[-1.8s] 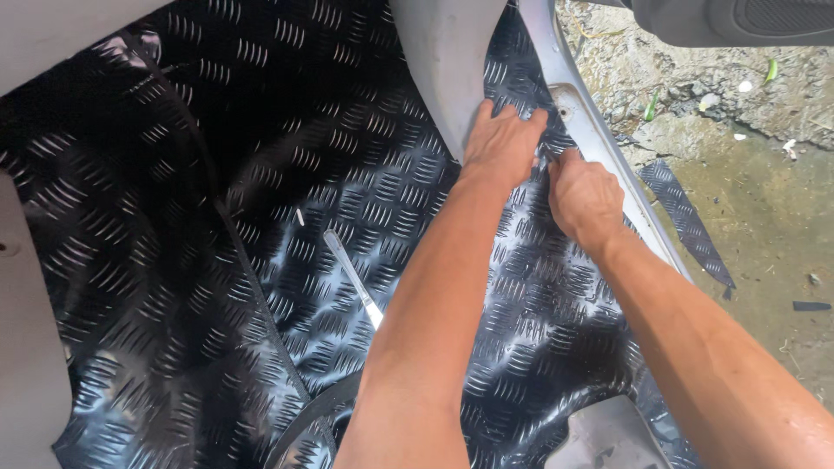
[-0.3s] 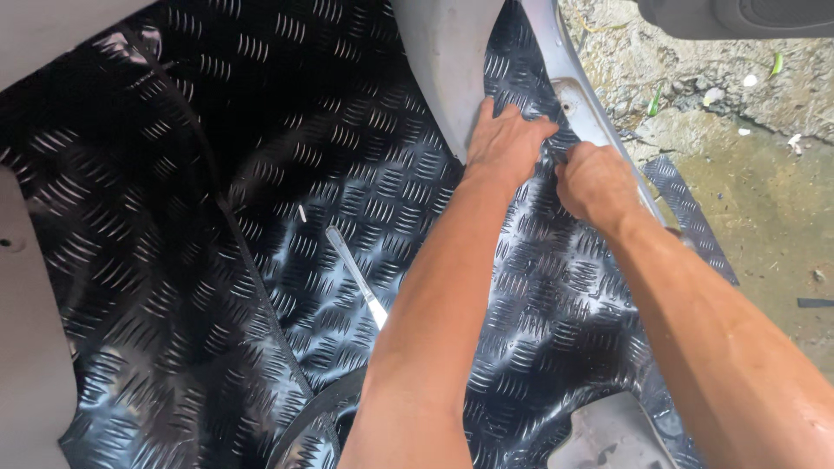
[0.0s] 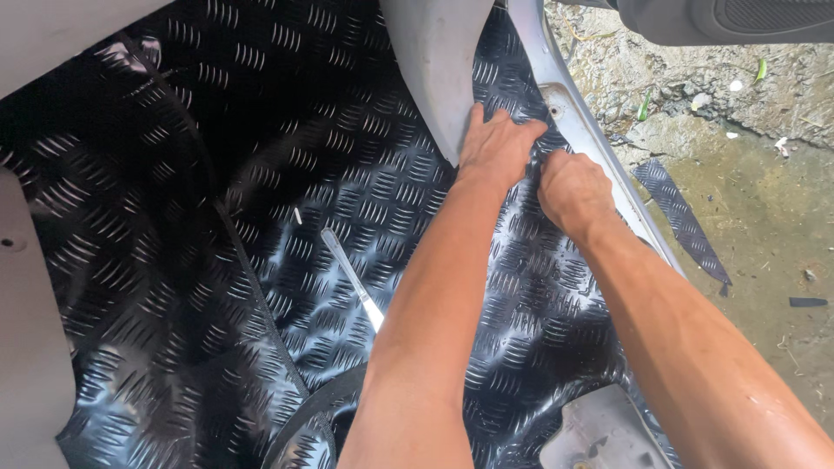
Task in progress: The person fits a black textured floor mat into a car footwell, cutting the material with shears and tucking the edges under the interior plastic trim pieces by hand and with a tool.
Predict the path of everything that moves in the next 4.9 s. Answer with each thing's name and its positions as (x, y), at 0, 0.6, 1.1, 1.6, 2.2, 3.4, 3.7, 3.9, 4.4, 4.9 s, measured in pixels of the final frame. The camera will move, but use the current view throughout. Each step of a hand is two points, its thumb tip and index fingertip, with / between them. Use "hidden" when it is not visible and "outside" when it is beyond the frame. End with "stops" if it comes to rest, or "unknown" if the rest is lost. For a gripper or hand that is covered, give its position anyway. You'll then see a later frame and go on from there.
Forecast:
black textured floor mat: (388, 241) (391, 240) (389, 239) (408, 230) (420, 227) (416, 232) (409, 232) stops
large metal shears: hidden (578, 151) (584, 134) (583, 130) (576, 128) (573, 125) (567, 110) (580, 130) (581, 137) (573, 143)
left hand: (518, 163)/(543, 131) (523, 163)/(544, 124) (543, 166)/(546, 122) (551, 171)/(552, 121) (555, 169)/(558, 121) (557, 175)/(554, 125) (553, 176)/(552, 124) (538, 168)/(539, 115) (525, 164)/(529, 110) (535, 165)/(531, 99)
right hand: (550, 172)/(557, 175) (558, 160)/(586, 149) (556, 155)/(582, 145) (554, 159)/(578, 153) (559, 155)/(579, 144) (546, 146)/(569, 139) (542, 147)/(569, 132) (553, 164)/(575, 152) (551, 169)/(583, 155) (545, 172)/(592, 147)

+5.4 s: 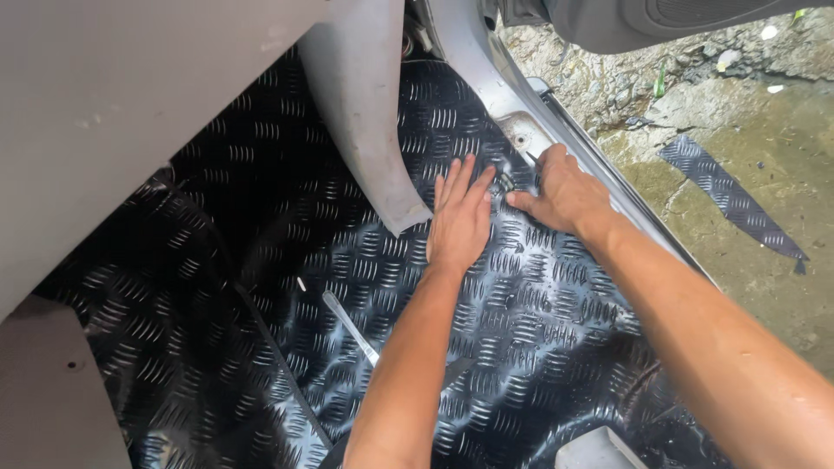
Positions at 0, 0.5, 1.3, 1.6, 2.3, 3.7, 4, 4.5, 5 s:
large metal shears: (537, 164) (622, 190) (617, 180) (617, 180) (608, 189) (616, 177) (617, 160) (571, 249) (623, 203)
left hand: (487, 195)/(492, 167) (486, 198)/(496, 177) (482, 202)/(496, 175) (479, 208)/(499, 177) (478, 208)/(498, 178) (472, 203)/(498, 177) (473, 206)/(498, 179) (479, 189)/(481, 172) (495, 186)/(481, 159)
right hand: (510, 199)/(551, 162) (527, 189)/(537, 185) (525, 189)/(529, 181) (521, 191)/(521, 181) (524, 193)/(526, 186) (521, 186)/(520, 179) (519, 185)/(518, 178) (509, 204)/(516, 192) (528, 195)/(533, 194)

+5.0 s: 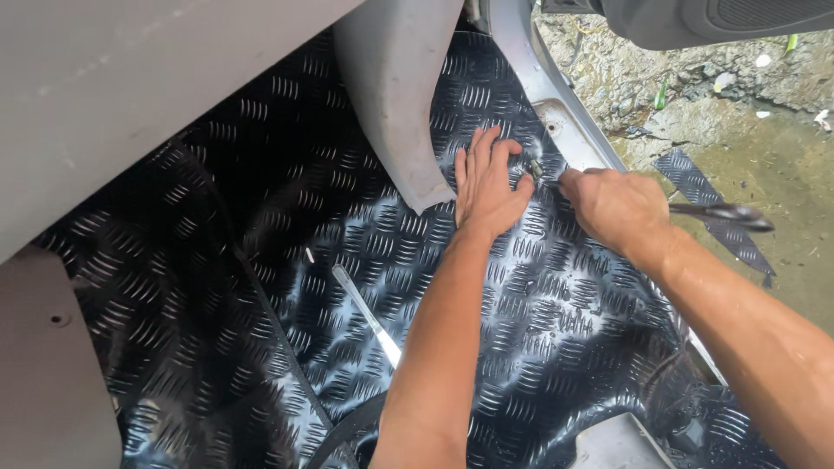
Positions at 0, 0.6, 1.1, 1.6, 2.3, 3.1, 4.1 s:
large metal shears: (665, 207) (625, 248) (649, 186) (642, 158) (650, 198) (618, 222) (640, 212)
left hand: (528, 178)/(517, 148) (527, 181)/(517, 148) (524, 174)/(517, 147) (526, 171)/(521, 146) (532, 176)/(535, 154) (525, 177)/(524, 153) (524, 178)/(523, 152)
right hand: (566, 190)/(568, 189) (549, 197)/(556, 194) (550, 158)/(574, 139) (539, 160)/(575, 144) (574, 169)/(575, 166) (546, 184)/(555, 174) (558, 185)/(560, 176)

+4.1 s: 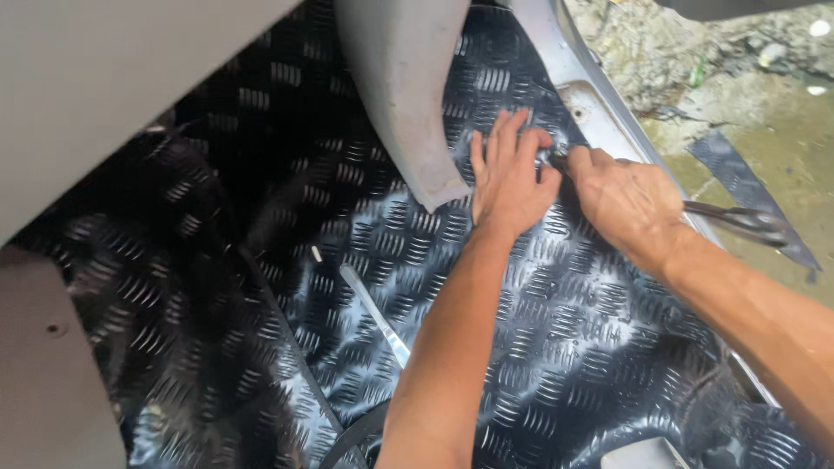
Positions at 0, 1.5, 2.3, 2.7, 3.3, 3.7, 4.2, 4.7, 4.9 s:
black textured floor mat: (407, 254) (406, 254) (403, 252) (405, 257) (405, 248) (404, 246) (399, 241) (387, 242) (404, 250)
large metal shears: (680, 207) (645, 152) (662, 141) (658, 115) (583, 139) (649, 169) (658, 182) (722, 233) (723, 243)
left hand: (546, 168)/(546, 139) (550, 163)/(546, 138) (540, 161)/(538, 134) (541, 161)/(535, 132) (549, 167)/(539, 132) (547, 150)/(536, 93) (540, 99)/(510, 44) (551, 113)/(505, 39) (560, 129)/(524, 75)
right hand: (585, 177)/(588, 166) (556, 145)/(591, 124) (543, 150)/(595, 139) (543, 153)/(577, 127) (564, 182)/(586, 127) (563, 176)/(579, 131) (588, 172)/(586, 127) (607, 227)/(635, 201) (605, 221)/(639, 194)

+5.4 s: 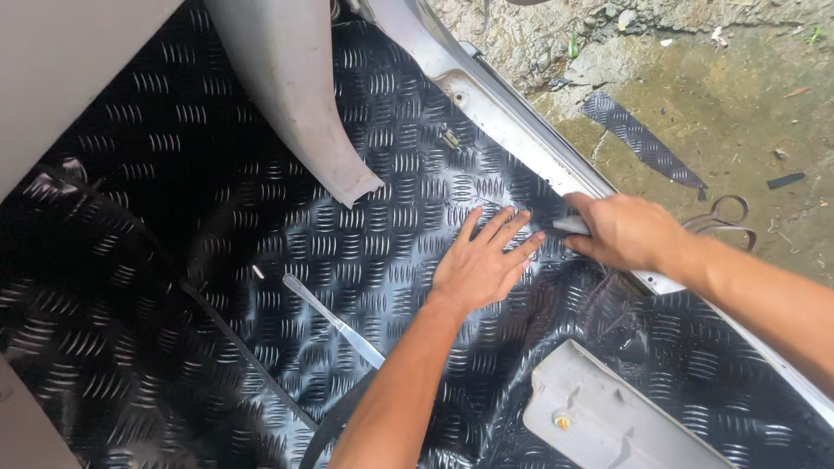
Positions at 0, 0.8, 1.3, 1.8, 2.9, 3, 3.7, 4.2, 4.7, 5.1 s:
black textured floor mat: (352, 258) (366, 252) (372, 247) (366, 247) (362, 256) (357, 257) (335, 248) (345, 254) (350, 243) (348, 251)
large metal shears: (652, 228) (635, 290) (649, 282) (685, 253) (481, 220) (387, 219) (385, 244) stops
silver butter knife: (335, 322) (335, 322) (335, 322) (335, 322) (335, 322) (335, 322) (331, 299) (609, 189) (603, 244) (616, 244)
left hand: (527, 262)/(541, 231) (524, 261)/(531, 232) (513, 269)/(547, 238) (520, 252)/(543, 240) (551, 254)/(555, 220) (549, 260)/(553, 228) (531, 262)/(541, 234) (542, 253)/(544, 237) stops
right hand: (570, 245)/(573, 205) (581, 276)/(571, 231) (596, 291)/(558, 246) (593, 236)/(612, 219) (425, 204)/(412, 207) (355, 226)/(333, 205) (339, 303)/(340, 300) (632, 199)/(614, 183) (661, 254)/(621, 235) (668, 248)/(627, 236)

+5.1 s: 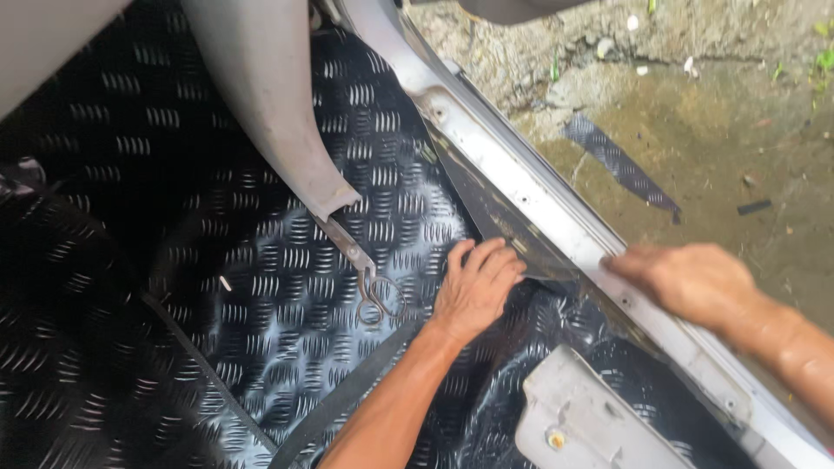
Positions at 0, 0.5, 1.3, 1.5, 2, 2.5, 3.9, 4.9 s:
black textured floor mat: (323, 267) (320, 259) (328, 261) (331, 271) (315, 286) (312, 263) (314, 258) (308, 267)
large metal shears: (362, 267) (362, 267) (362, 267) (362, 267) (362, 267) (362, 267) (362, 247) (500, 250)
silver butter knife: (593, 264) (548, 231) (563, 192) (489, 248) (316, 349) (298, 340) stops
left hand: (518, 273)/(522, 260) (516, 273)/(520, 258) (507, 255)/(508, 228) (502, 298)/(510, 288) (438, 378)/(423, 374) (485, 289)/(501, 259) (498, 289)/(516, 249) (489, 289)/(491, 267)
right hand: (642, 270)/(603, 256) (594, 243)/(574, 233) (584, 219)/(574, 197) (491, 264)/(485, 249) (475, 277)/(471, 244) (517, 260)/(527, 246) (299, 322)/(302, 303) (456, 249)/(454, 231)

